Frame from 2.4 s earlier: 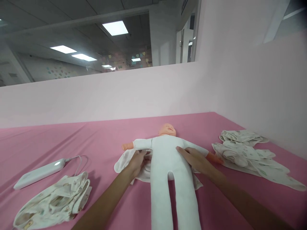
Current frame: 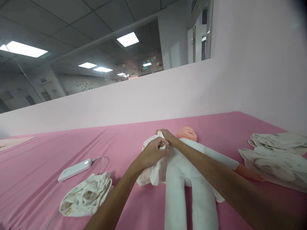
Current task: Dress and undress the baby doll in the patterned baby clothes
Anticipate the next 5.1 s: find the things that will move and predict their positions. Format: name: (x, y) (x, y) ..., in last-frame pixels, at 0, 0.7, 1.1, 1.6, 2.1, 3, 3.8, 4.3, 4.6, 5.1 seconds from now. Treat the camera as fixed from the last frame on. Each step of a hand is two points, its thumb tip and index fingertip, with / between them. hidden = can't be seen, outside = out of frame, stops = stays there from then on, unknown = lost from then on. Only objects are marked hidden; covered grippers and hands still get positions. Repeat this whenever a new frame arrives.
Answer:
baby doll with white cloth body: (185, 166) (184, 165) (183, 165) (184, 166) (182, 160) (183, 159) (184, 163) (184, 163) (184, 166) (186, 166)
white patterned baby shirt: (154, 167) (153, 159) (153, 159) (156, 153) (157, 165) (156, 159) (155, 160) (157, 160) (156, 160) (158, 160)
left hand: (167, 152)/(169, 146) (129, 154)/(131, 155) (128, 153)/(130, 153) (160, 155)/(151, 148) (160, 146)/(158, 149) (163, 144)/(161, 145) (161, 145)/(161, 144) (152, 140)/(154, 139) (153, 136)/(154, 134) (161, 138)/(161, 135)
right hand: (156, 138)/(156, 138) (164, 142)/(161, 142) (163, 144)/(164, 142) (162, 144)/(164, 142) (192, 146)/(195, 145) (191, 147)/(194, 141) (168, 148)/(168, 145) (157, 147)/(158, 148) (161, 151)/(160, 150) (163, 151)/(164, 153)

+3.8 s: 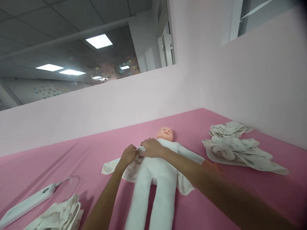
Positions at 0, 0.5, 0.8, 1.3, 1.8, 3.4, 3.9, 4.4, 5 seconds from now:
white patterned baby shirt: (131, 169) (131, 169) (130, 170) (132, 169) (135, 156) (181, 164) (181, 172) (185, 168) (187, 166)
left hand: (137, 152)/(137, 151) (128, 148)/(129, 146) (128, 144)/(129, 141) (135, 145)/(135, 142) (165, 144)/(169, 137) (170, 148)/(169, 144) (178, 154)/(179, 147) (200, 147)/(192, 147) (192, 150)/(184, 152)
right hand: (142, 154)/(143, 150) (132, 155)/(134, 156) (137, 158)/(137, 157) (139, 158)/(140, 160) unknown

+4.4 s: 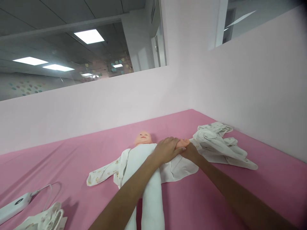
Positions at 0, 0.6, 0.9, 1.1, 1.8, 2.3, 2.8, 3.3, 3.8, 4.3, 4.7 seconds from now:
baby doll with white cloth body: (142, 166) (143, 168) (142, 168) (142, 168) (145, 176) (140, 176) stops
white patterned baby shirt: (173, 169) (174, 166) (173, 166) (173, 167) (166, 161) (162, 163) (149, 169) (153, 169) (151, 169) (152, 171) (152, 171)
left hand: (185, 149)/(179, 148) (179, 151)/(172, 153) (178, 152)/(172, 152) (176, 156)/(174, 152) (157, 158)/(158, 153) (123, 175)/(119, 182) (135, 175)/(136, 174) (135, 150)/(135, 153) (132, 147)/(134, 149) (136, 146)/(137, 151) (136, 149)/(138, 150)
right hand: (177, 145)/(177, 146) (183, 144)/(185, 147) (181, 144)/(181, 145) (180, 144)/(179, 145) (174, 158)/(173, 145) (165, 163)/(164, 151) (147, 167)/(148, 159) (151, 148)/(151, 152) (143, 142)/(144, 148) (141, 142)/(141, 148) (139, 143)/(138, 148)

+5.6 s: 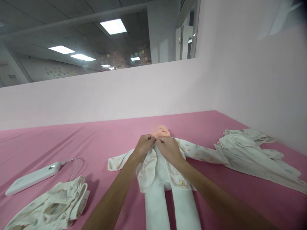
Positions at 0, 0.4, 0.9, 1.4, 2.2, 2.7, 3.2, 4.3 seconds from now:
white patterned baby shirt: (168, 165) (166, 165) (168, 163) (169, 163) (170, 159) (166, 158) (164, 160) (162, 160)
left hand: (157, 139)/(154, 144) (156, 139)/(155, 144) (153, 149)/(154, 147) (151, 147)/(153, 151) (159, 143)/(160, 150) (160, 147)/(161, 152) (162, 149)/(160, 153) (162, 147)/(155, 151)
right hand: (160, 141)/(161, 150) (160, 142)/(155, 142) (164, 143)/(162, 142) (175, 149)/(174, 150) (170, 141)/(168, 145) (169, 146)/(163, 145) (169, 154)/(160, 147) (166, 159)/(159, 148)

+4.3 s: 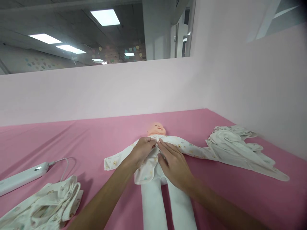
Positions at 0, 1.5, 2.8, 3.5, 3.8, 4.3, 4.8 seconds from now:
white patterned baby shirt: (158, 157) (164, 149) (164, 150) (163, 151) stops
left hand: (158, 144)/(152, 148) (157, 158)/(160, 162) (160, 164)/(164, 166) (159, 165)/(163, 171) (158, 163)/(159, 163) (157, 159)/(155, 156) (157, 160)/(155, 155)
right hand: (162, 155)/(156, 145) (175, 158)/(169, 158) (168, 159)/(164, 161) (167, 164)/(161, 158) (165, 167)/(156, 162) (164, 173)/(154, 178) (164, 169)/(156, 160)

